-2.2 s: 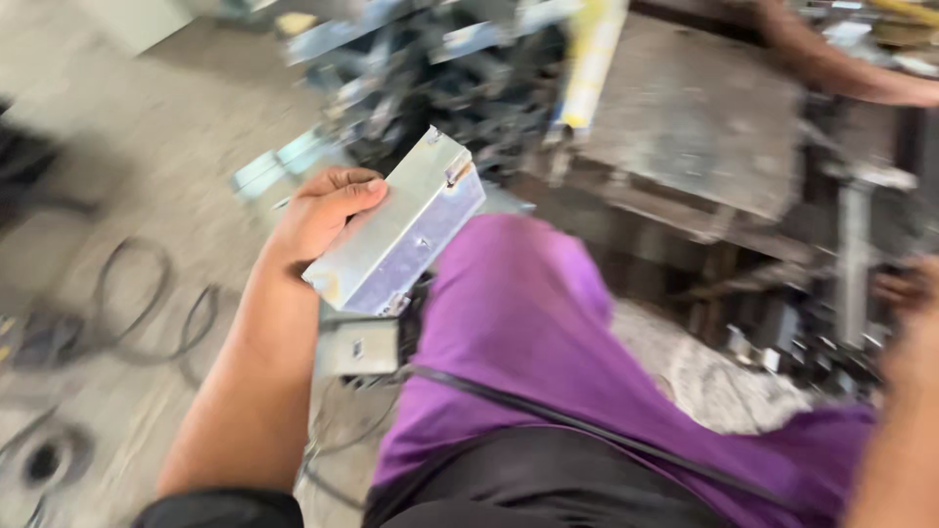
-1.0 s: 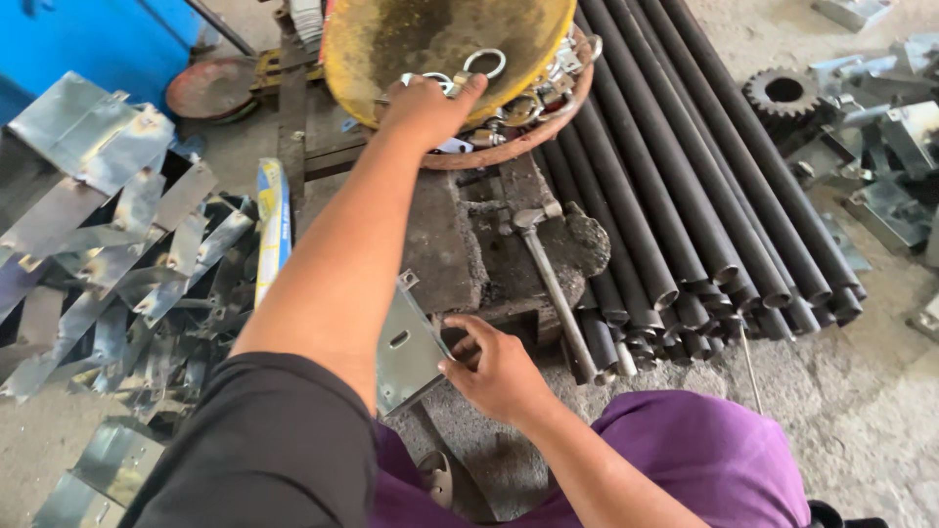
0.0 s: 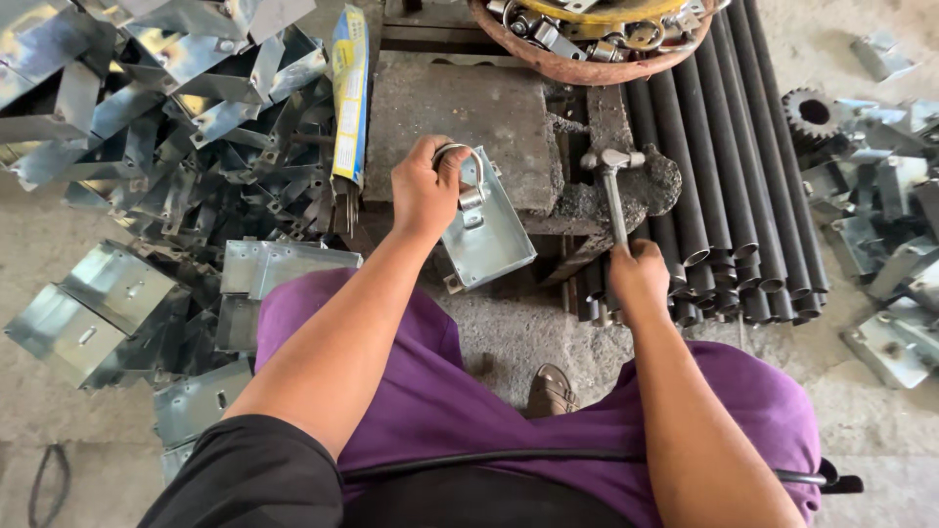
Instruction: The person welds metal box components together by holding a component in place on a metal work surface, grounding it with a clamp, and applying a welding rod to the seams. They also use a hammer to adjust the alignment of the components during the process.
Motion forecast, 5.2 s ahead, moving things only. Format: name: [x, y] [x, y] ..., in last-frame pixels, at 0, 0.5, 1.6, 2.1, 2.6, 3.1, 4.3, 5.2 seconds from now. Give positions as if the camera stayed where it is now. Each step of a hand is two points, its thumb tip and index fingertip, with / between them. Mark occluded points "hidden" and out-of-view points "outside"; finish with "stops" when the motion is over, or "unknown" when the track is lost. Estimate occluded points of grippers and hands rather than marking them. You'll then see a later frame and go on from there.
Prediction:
galvanized metal box with slot and tabs: [481, 223] [478, 219] [476, 208] [479, 208] [485, 211] [481, 214] [488, 130] [445, 159]
metal ring latch: [468, 185] [464, 177] [466, 180] [467, 184] [472, 191] [474, 199] [485, 94] [439, 138]
steel ball-peen hammer: [616, 210] [679, 170] [547, 260] [760, 391] [632, 251] [555, 262] [645, 207] [600, 213]
left hand: [465, 146]/[457, 150] [462, 139]/[459, 142] [462, 143]/[455, 148] [461, 146]/[455, 151] [456, 162]/[459, 146] [460, 168]/[460, 149] [459, 142]/[448, 157] [442, 130]/[436, 127]
right hand: [622, 245]/[642, 238] [640, 226]/[625, 241] [544, 313]/[537, 335] [821, 455]/[736, 327] [627, 326]/[588, 323] [566, 304]/[550, 324] [647, 266]/[675, 240] [817, 347]/[849, 341]

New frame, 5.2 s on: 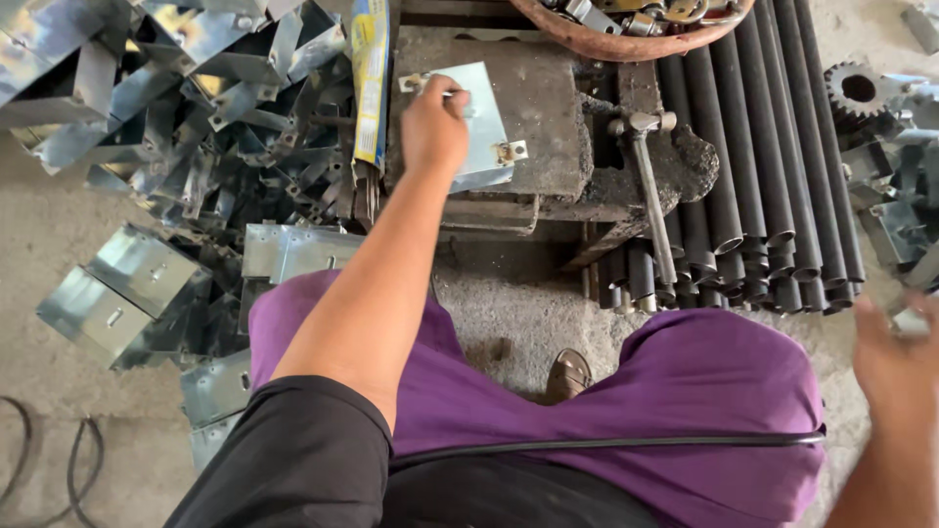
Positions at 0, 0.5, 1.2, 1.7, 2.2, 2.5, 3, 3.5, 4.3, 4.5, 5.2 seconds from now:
welding electrode holder with rod and cable: [848, 448] [837, 448] [726, 251] [643, 223] stops
left hand: [467, 98]/[460, 94] [463, 109]/[454, 99] [456, 100]/[452, 95] [449, 99]/[446, 99] [452, 101]/[448, 103] [450, 100]/[449, 104] [449, 101]/[451, 103] [449, 99]/[450, 101] [450, 99]/[448, 101] [449, 100]/[446, 101] [445, 104]/[435, 97]
right hand: [855, 314]/[891, 309] [824, 408]/[800, 400] [762, 225]/[767, 212] [620, 244]/[656, 215] [606, 241]/[642, 216] [605, 241]/[641, 219] [601, 243]/[638, 219] [595, 244]/[631, 221] [601, 244]/[631, 224] stops

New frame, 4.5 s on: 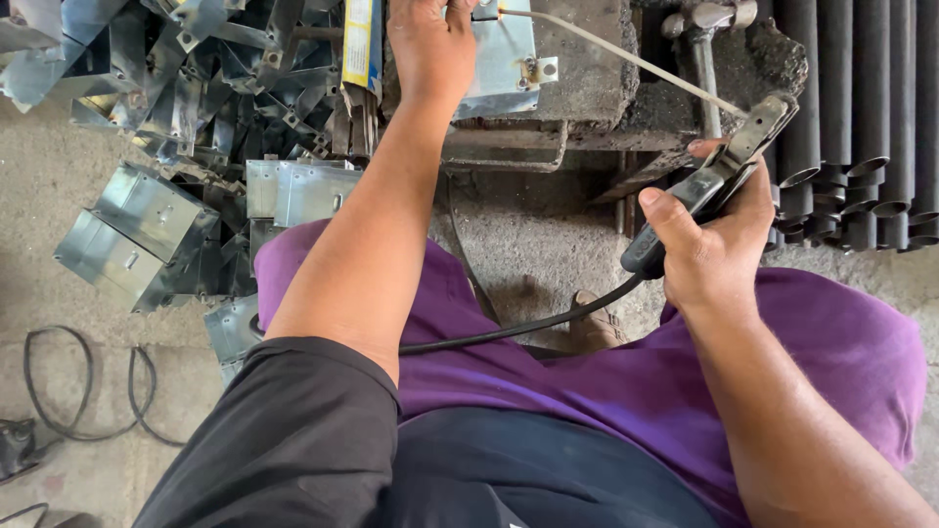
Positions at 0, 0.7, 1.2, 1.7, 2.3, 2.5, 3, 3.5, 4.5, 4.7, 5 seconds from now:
galvanized metal box with slot and tabs: [496, 44] [498, 45] [498, 47] [500, 51] [497, 51] [501, 43] [485, 41] [476, 29] outside [567, 8] [560, 5]
metal ring latch: [486, 12] hidden hidden [489, 22] [488, 22] [488, 20] [489, 16] [478, 1] outside stops
welding electrode holder with rod and cable: [710, 186] [713, 190] [717, 187] [711, 185] [697, 205] [677, 187] [776, 180] [795, 188] [919, 214] [916, 213] [926, 209]
left hand: outside outside outside outside [476, 1]/outside outside [457, 6]/outside [535, 90]/[437, 41] [474, 96]/[594, 90] [481, 102]/[599, 90] [486, 96]/[600, 86]
right hand: [654, 199]/[695, 160] [656, 198]/[697, 158] [663, 190]/[702, 160] [655, 192]/[692, 160] [695, 167]/[693, 162] [619, 207]/[683, 168] [776, 141]/[791, 138] [809, 147]/[811, 148] outside/[937, 174] outside/[933, 174] outside

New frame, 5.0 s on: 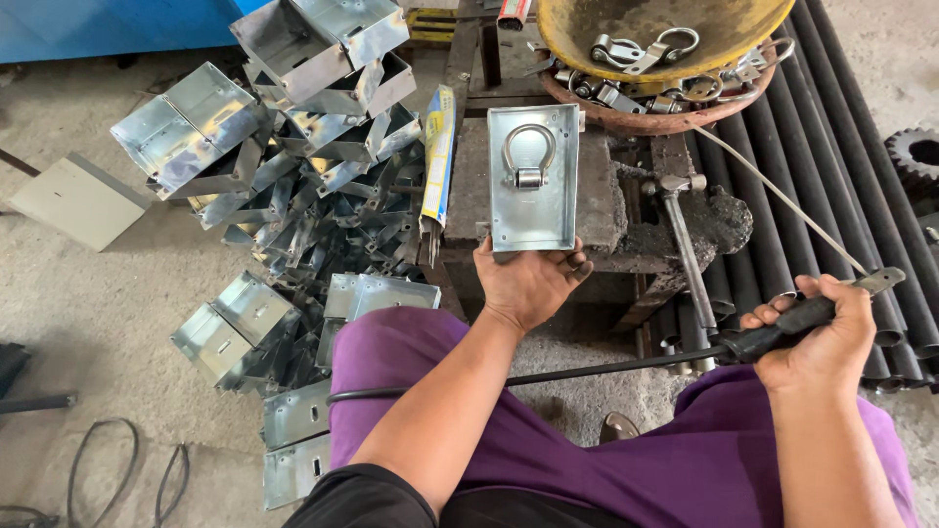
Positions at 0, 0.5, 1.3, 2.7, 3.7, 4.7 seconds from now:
galvanized metal box with slot and tabs: [533, 179] [544, 212] [542, 202] stops
metal ring latch: [528, 163] [547, 201] hidden hidden hidden [502, 195]
welding electrode holder with rod and cable: [803, 317] [760, 315] [714, 305] [707, 312] [731, 303] [518, 338]
left hand: [494, 229]/[565, 226] [500, 245]/[493, 173] [482, 266]/[475, 247] [487, 264]/[483, 254] [510, 290]/[505, 281] [542, 362]/[543, 349]
right hand: [829, 281]/[808, 288] [754, 291]/[757, 281] [682, 304]/[705, 275] [681, 314]/[697, 286] [714, 286]/[729, 279] [480, 363]/[488, 296]

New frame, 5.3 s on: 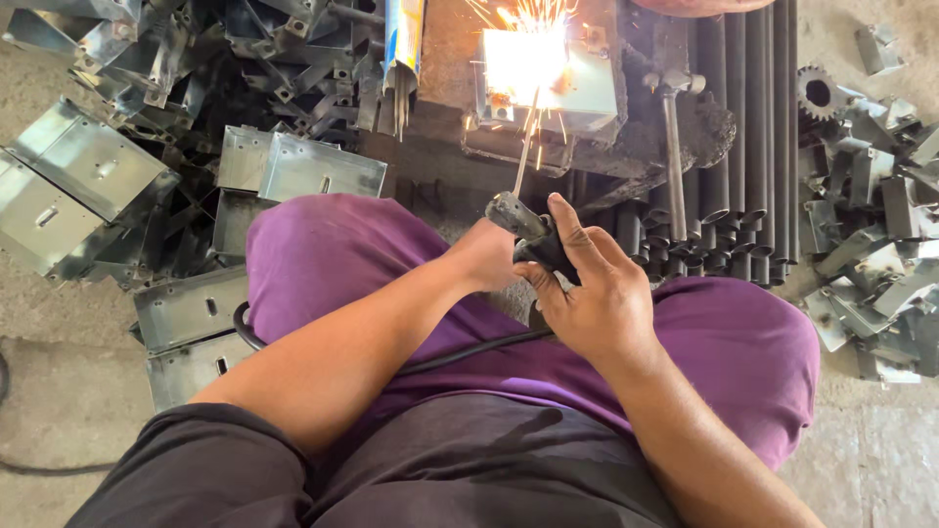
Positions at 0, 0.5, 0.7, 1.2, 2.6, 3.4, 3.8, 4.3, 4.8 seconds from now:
galvanized metal box with slot and tabs: [547, 79] [547, 79] [547, 79] [547, 79] [547, 79] [547, 79] [524, 107] [594, 200] outside
metal ring latch: [554, 68] [554, 68] [554, 68] [554, 68] [554, 68] [554, 68] [535, 100] [630, 205] outside
welding electrode holder with rod and cable: [538, 238] [542, 234] [544, 233] [544, 235] [545, 242] [721, 221] [907, 316] [784, 416] [827, 419]
left hand: [533, 272]/[545, 246] [532, 266]/[541, 236] [534, 269]/[540, 245] [540, 269]/[543, 238] [545, 268]/[542, 234] [520, 191]/[516, 193] [484, 121]/[492, 147] [677, 108]/[659, 128] [687, 314]/[689, 273]
right hand: [520, 268]/[558, 192] [522, 265]/[564, 190] [526, 262]/[567, 189] [527, 262]/[567, 189] [528, 270]/[568, 195] [684, 251]/[777, 190] [920, 321]/[875, 306] [719, 415]/[708, 407] [755, 423]/[750, 419]

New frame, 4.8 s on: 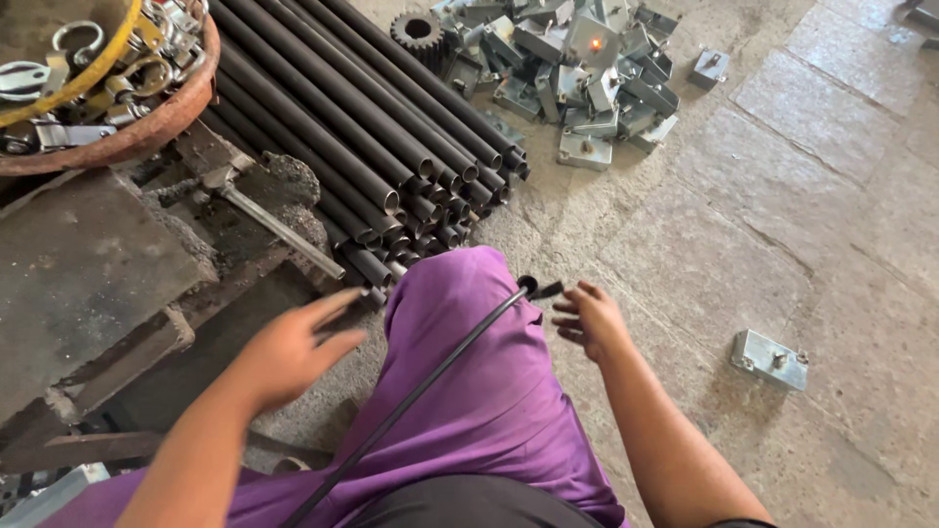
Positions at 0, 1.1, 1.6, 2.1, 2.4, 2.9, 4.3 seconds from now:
galvanized metal box with slot and tabs: [23, 526] [23, 526] outside outside [47, 380] [140, 345] [123, 387]
metal ring latch: [21, 79] [21, 79] [21, 79] [21, 79] [21, 79] [21, 79] [86, 365]
left hand: [356, 341]/[350, 289] outside outside outside [81, 377]/[92, 379] [103, 168]/[97, 185] [36, 338]/[41, 339]

